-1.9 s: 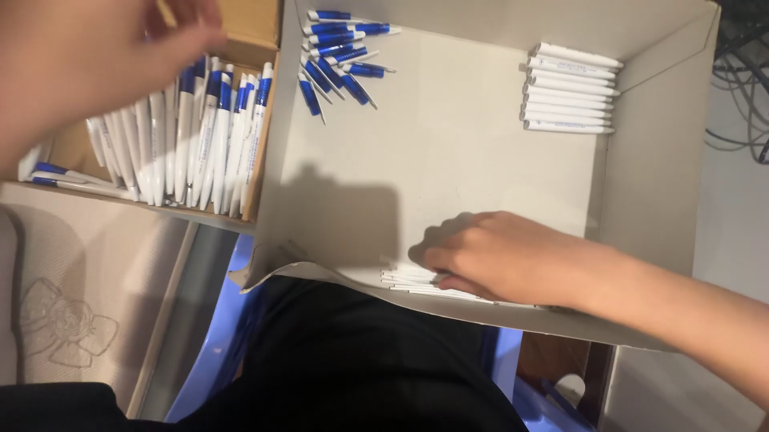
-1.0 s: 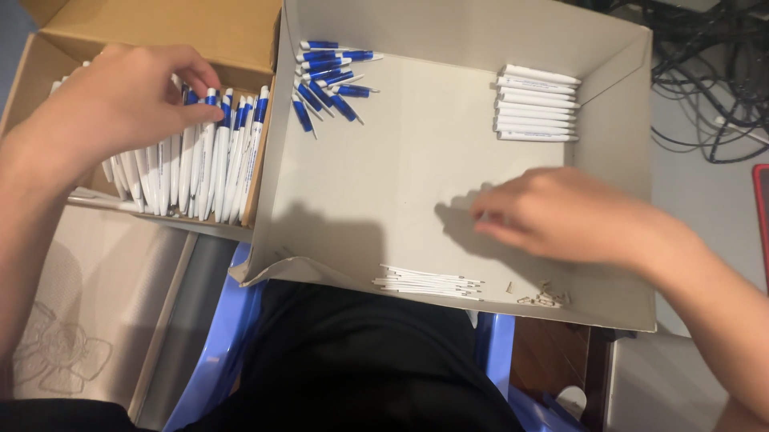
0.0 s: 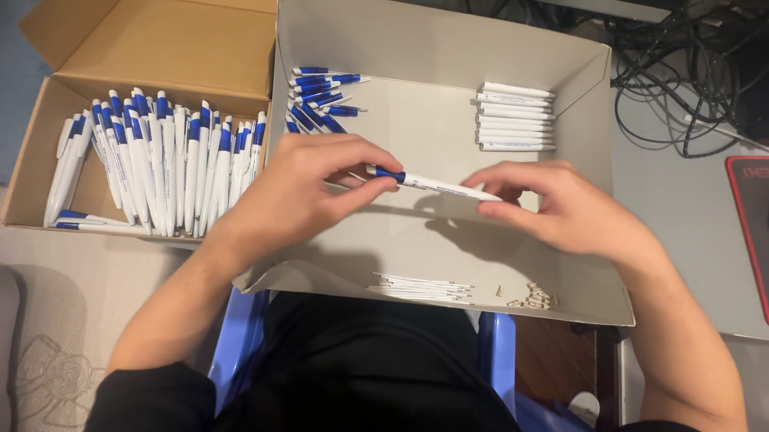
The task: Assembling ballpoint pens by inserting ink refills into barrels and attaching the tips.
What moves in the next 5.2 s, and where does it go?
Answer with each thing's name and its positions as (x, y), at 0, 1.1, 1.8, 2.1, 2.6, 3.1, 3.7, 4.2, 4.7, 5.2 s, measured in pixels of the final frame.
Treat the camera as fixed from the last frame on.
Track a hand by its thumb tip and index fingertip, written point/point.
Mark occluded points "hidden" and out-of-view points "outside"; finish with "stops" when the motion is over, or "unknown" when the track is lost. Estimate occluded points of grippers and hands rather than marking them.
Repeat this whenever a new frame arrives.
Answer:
white pen barrel: (451, 188) (455, 212) (462, 221) (460, 221) (464, 226) (461, 230) (448, 223) (452, 229) stops
blue pen top with white clip: (387, 175) (394, 217) (399, 223) (398, 223) (404, 230) (404, 232) (392, 220) (395, 224) stops
left hand: (395, 187)/(402, 173) (391, 231)/(404, 206) (394, 251)/(410, 217) (395, 234)/(403, 220) (404, 246)/(381, 230) (401, 247)/(361, 237) (385, 223)/(387, 216) (380, 230)/(384, 223) (376, 228)/(388, 216) (384, 238)/(393, 229)
right hand: (481, 210)/(462, 193) (484, 220)/(470, 223) (495, 224)/(490, 240) (494, 222)/(494, 244) (503, 222)/(515, 251) (497, 230)/(514, 255) (493, 228)/(498, 252) (496, 231)/(493, 254) (490, 240)/(485, 249) (488, 240)/(483, 249)

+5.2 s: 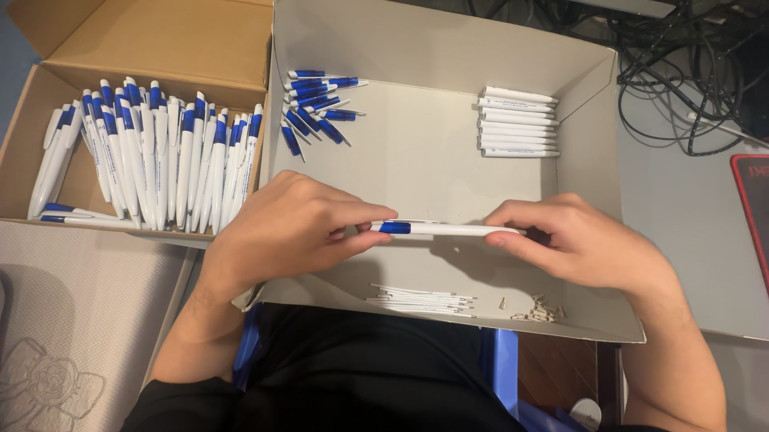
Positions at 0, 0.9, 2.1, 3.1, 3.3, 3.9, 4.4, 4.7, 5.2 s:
right hand: (493, 240)/(487, 250) (498, 236)/(497, 242) (503, 245)/(501, 244) (503, 248)/(499, 245) (502, 247)/(490, 242) (504, 245)/(484, 243) (505, 244)/(484, 242) (499, 251)/(505, 249) (498, 253)/(503, 247)

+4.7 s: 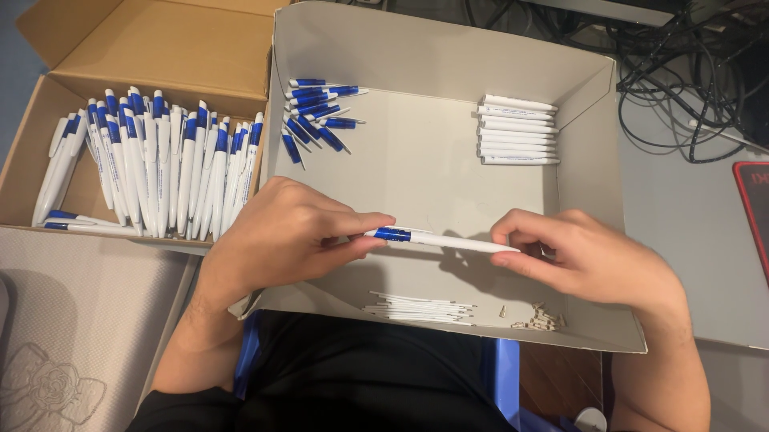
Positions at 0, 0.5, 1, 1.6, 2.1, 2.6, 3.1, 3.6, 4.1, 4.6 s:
white pen barrel: (463, 244) (464, 245) (464, 245) (466, 245) (467, 245) (468, 243) (472, 233) (515, 207) (527, 179) (521, 185)
blue pen top with white clip: (392, 234) (393, 235) (394, 235) (397, 236) (399, 238) (400, 233) (388, 217) (371, 213) (451, 232) (565, 308)
left hand: (375, 242)/(391, 224) (376, 243)/(392, 225) (378, 243)/(392, 225) (381, 241)/(392, 238) (388, 241)/(395, 238) (384, 235)/(376, 238) (378, 227)/(387, 205) (359, 228)/(369, 198) (422, 233)/(410, 228) (504, 286)/(516, 301)
right hand: (498, 260)/(503, 257) (497, 262)/(502, 255) (496, 262)/(500, 258) (497, 259)/(489, 255) (499, 259)/(491, 252) (498, 258)/(492, 253) (506, 250)/(499, 249) (545, 234)/(532, 229) (555, 212)/(551, 210) (553, 217)/(545, 211)

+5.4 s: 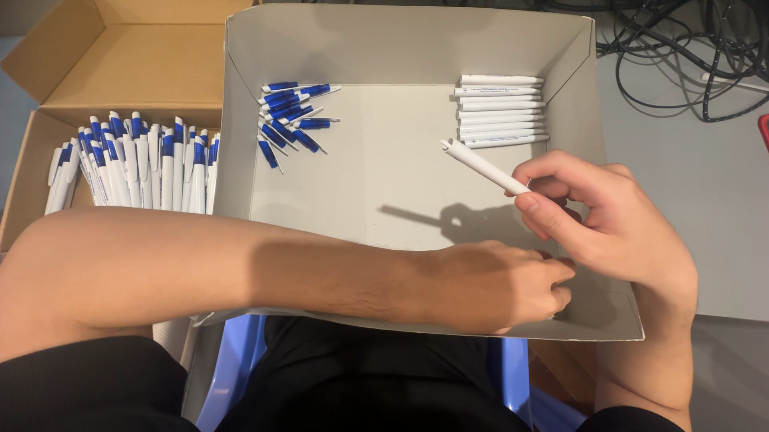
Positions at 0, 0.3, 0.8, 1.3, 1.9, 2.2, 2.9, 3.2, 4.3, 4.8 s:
white pen barrel: (489, 169) (494, 170) (498, 166) (497, 168) (489, 175) (483, 182) (461, 201) (454, 212) (455, 215) (492, 202)
blue pen top with white clip: hidden hidden hidden (299, 93) (286, 90) (278, 89) stops
left hand: (519, 289)/(524, 305) (508, 285)/(512, 295) (271, 87)/(281, 81) (262, 68)/(274, 81) (271, 80)/(285, 93) (400, 216)/(413, 178) (411, 208)/(375, 212) (375, 199)/(352, 229) (370, 207)/(351, 233) (350, 212)/(300, 227)
right hand: (527, 200)/(520, 199) (528, 199)/(522, 199) (528, 198)/(523, 199) (525, 198)/(521, 198) (525, 198)/(515, 197) (530, 191)/(515, 185) (447, 211)/(434, 191) (444, 219)/(425, 202) (447, 221)/(433, 209) (479, 212)/(471, 197)

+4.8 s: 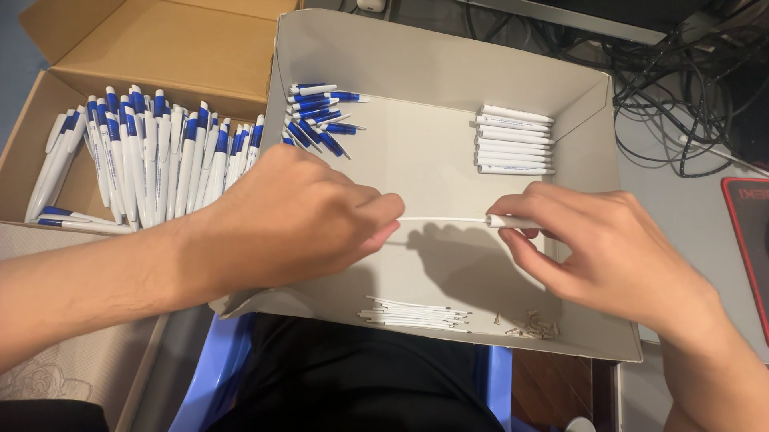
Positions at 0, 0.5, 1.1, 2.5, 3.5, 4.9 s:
white pen barrel: (523, 223) (529, 226) (523, 219) (497, 208) (492, 210) (434, 214)
thin white ink refill: (433, 218) (408, 217) (390, 240) (395, 296) (409, 305) (409, 305)
left hand: (384, 217)/(337, 227) (353, 208)/(311, 218) (314, 201)/(311, 235) (368, 255)/(375, 277) (454, 234)/(461, 234) (399, 234)/(388, 218)
right hand: (509, 230)/(502, 216) (507, 225)/(491, 214) (503, 226)/(499, 220) (507, 217)/(482, 203) (511, 209)/(473, 204) (442, 219)/(477, 225)

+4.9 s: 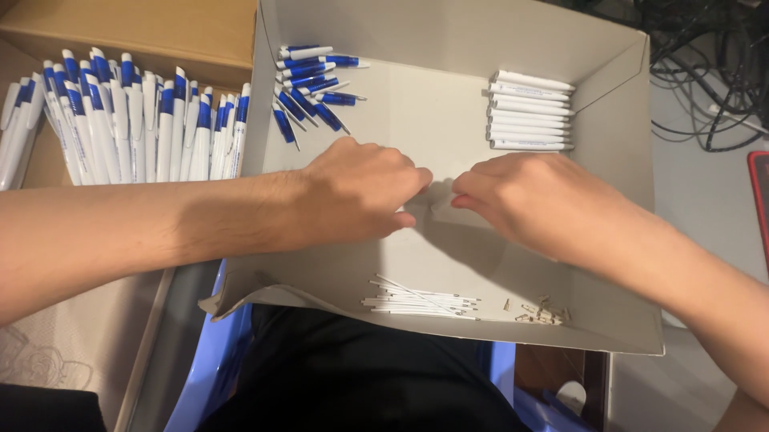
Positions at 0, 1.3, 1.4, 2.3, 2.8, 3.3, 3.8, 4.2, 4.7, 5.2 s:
white pen barrel: (447, 199) (517, 204) (517, 206) (460, 194) (480, 175) (530, 111) (528, 134) (524, 135) (512, 136) (511, 125)
left hand: (408, 220)/(396, 202) (503, 234)/(513, 219) (506, 235)/(513, 220) (366, 199)/(355, 186) (380, 210)/(381, 187) (397, 184)/(418, 204) (370, 212)/(368, 240) (280, 237)/(282, 269) (275, 239)/(275, 251) (121, 13)/(111, 22)
right hand: (456, 205)/(495, 212) (521, 178)/(484, 166) (522, 179)/(487, 169) (465, 204)/(462, 201) (481, 183)/(479, 173) (550, 116)/(542, 109) (558, 128)/(554, 132) (562, 130)/(567, 143) (531, 185)/(553, 162) (526, 164)/(558, 158)

